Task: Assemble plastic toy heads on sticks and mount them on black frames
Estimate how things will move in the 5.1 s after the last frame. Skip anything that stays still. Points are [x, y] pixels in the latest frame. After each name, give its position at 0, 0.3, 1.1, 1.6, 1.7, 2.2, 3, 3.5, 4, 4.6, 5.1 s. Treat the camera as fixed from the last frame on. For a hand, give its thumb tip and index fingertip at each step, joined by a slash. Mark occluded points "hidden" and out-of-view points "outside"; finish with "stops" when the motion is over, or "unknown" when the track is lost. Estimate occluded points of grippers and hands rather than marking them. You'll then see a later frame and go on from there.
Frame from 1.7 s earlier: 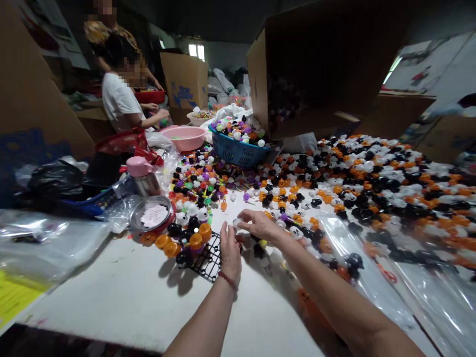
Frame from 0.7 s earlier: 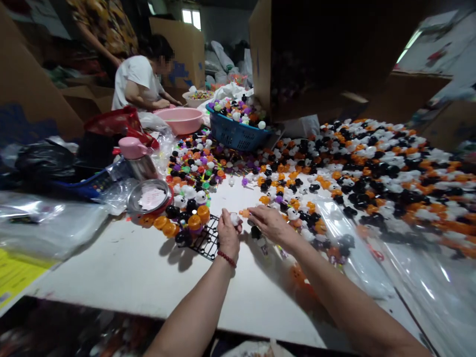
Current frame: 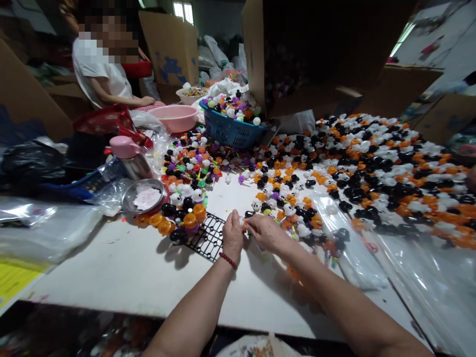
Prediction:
black grid frame with mounted toys: [195, 230] [195, 230] [195, 230] [195, 230] [195, 230] [195, 230] [195, 230] [195, 230] [195, 230] [195, 230] [179, 241]
white toy head: [241, 223] [251, 209] hidden hidden hidden hidden hidden hidden hidden hidden hidden
orange-topped toy stick: [246, 225] [259, 211] hidden hidden hidden hidden hidden hidden hidden hidden hidden
white toy head: [228, 179] [228, 179] [223, 180] [232, 216] [231, 215] [255, 227] hidden hidden [286, 284] hidden hidden
purple-topped toy stick: [242, 179] [242, 179] [254, 184] [261, 186] [256, 188] [278, 238] [299, 275] [297, 282] [295, 288] [282, 208] hidden
right hand: [245, 227]/[247, 235] [262, 213]/[259, 219] [225, 187]/[225, 186] [261, 189]/[261, 186] [251, 192]/[251, 186] [267, 240]/[265, 220] [290, 272]/[282, 266] unknown

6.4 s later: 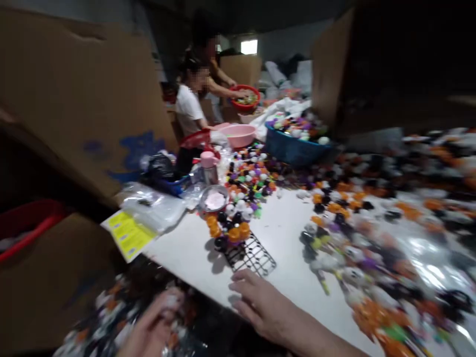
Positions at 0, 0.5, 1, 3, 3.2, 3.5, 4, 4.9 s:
black-topped toy stick: hidden hidden hidden hidden hidden [378, 317] [344, 282] [383, 333]
white toy head: hidden hidden hidden hidden hidden hidden [292, 210] [335, 294]
right hand: [240, 303]/[228, 291] [262, 212]/[260, 207] [263, 219]/[264, 209] unknown

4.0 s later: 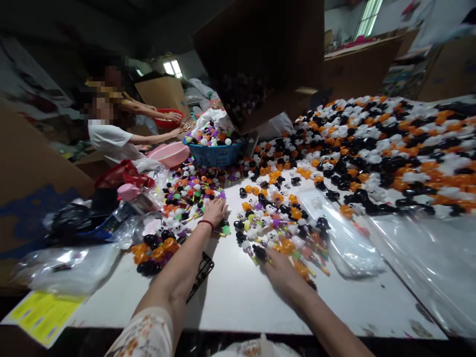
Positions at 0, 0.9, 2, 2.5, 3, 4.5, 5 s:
black-topped toy stick: [260, 253] [269, 281] [263, 301] [302, 234] hidden hidden hidden
black-topped toy stick: [260, 270] [256, 275] hidden hidden [261, 262] [263, 268] [252, 286]
white toy head: [225, 210] [239, 270] [251, 294] hidden hidden hidden hidden
black toy head: hidden [222, 228] [222, 228] [222, 228] hidden [229, 247] [236, 286]
left hand: [226, 207]/[226, 205] [234, 249]/[242, 262] [249, 265]/[255, 289] [218, 235]/[221, 227] [228, 219]/[225, 220] [226, 240]/[233, 235] [238, 271]/[241, 281]
right hand: [263, 259]/[261, 264] [266, 284]/[264, 286] [260, 308]/[267, 323] [295, 242]/[293, 233] [260, 270]/[262, 279] [267, 273]/[262, 260] [257, 289]/[256, 289]

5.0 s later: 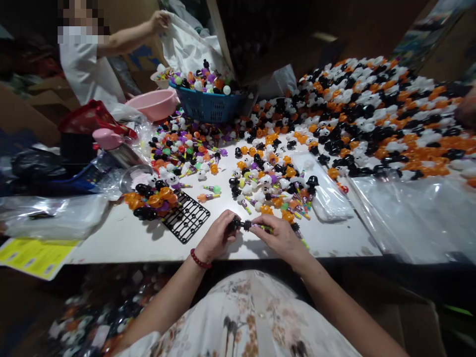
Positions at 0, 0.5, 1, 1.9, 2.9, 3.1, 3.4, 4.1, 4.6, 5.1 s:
black-topped toy stick: [248, 225] [251, 231] [293, 188] hidden hidden hidden hidden hidden hidden hidden
black toy head: [236, 223] [244, 231] [291, 185] hidden hidden hidden hidden hidden hidden hidden
orange-topped toy stick: [202, 197] [202, 197] [188, 191] [250, 202] [242, 216] [253, 195] [285, 170] hidden hidden hidden
white toy head: hidden hidden hidden [205, 169] [238, 215] [244, 195] hidden hidden hidden hidden
green-topped toy stick: [216, 189] [216, 189] [216, 189] [216, 189] [216, 189] [216, 189] [217, 184] [246, 200] [243, 199] [245, 210]
orange pumpkin toy head: [214, 170] [214, 170] [214, 170] [214, 170] [214, 170] [214, 170] [214, 170] [213, 162] [226, 199] [236, 205]
left hand: [236, 213]/[237, 222] [243, 219]/[243, 232] [206, 200]/[206, 194] [209, 169]/[207, 174] [235, 206]/[236, 217] [229, 196]/[235, 203] [213, 186]/[215, 184] [221, 168]/[219, 165] [226, 184]/[226, 196] [236, 192]/[241, 197]
right hand: [252, 226]/[251, 227] [247, 232]/[247, 237] [288, 190]/[289, 176] [252, 210]/[246, 204] [243, 222]/[242, 228] [259, 201]/[253, 200] [280, 178]/[283, 166] [246, 206]/[244, 193] [245, 206]/[243, 200] [248, 216]/[247, 215]

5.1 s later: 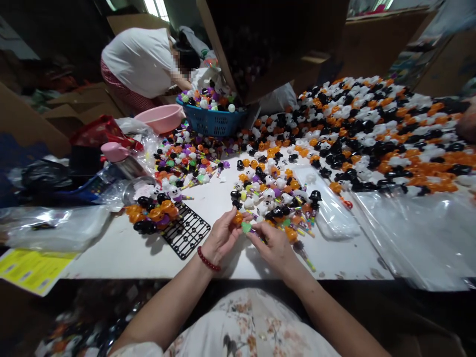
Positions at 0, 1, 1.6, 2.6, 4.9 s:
orange pumpkin toy head: [237, 220] [242, 227] [245, 227] [244, 214] hidden
purple-topped toy stick: hidden hidden hidden [245, 244] [228, 239]
left hand: [238, 207]/[243, 212] [248, 214]/[249, 220] [241, 215]/[240, 229] [221, 185]/[223, 184] [246, 156]/[241, 153]
right hand: [249, 233]/[248, 232] [250, 233]/[246, 233] [251, 235]/[251, 246] [250, 234]/[252, 244] [234, 241]/[229, 235]

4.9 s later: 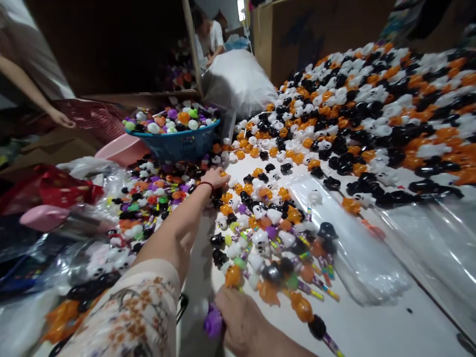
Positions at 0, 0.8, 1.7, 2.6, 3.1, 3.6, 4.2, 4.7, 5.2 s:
purple-topped toy stick: [213, 320] [239, 268] hidden outside [249, 326] [256, 284] [233, 341] [237, 354] outside
handful of orange, black and white toy heads: [222, 177] [204, 238] [180, 265] stops
white toy head: hidden hidden [188, 285] [215, 353] [228, 326] [249, 271] hidden hidden hidden
black toy head: hidden hidden [210, 300] [210, 300] [210, 300] [220, 268] outside outside outside
left hand: [230, 176]/[223, 172] [206, 224]/[200, 211] [194, 284]/[190, 276] [204, 347]/[216, 340] [214, 326]/[226, 336] [234, 270]/[231, 262] [214, 342]/[226, 312] [221, 345]/[228, 335] [225, 337]/[229, 352]
right hand: [223, 320]/[215, 311] [234, 273]/[228, 256] unknown

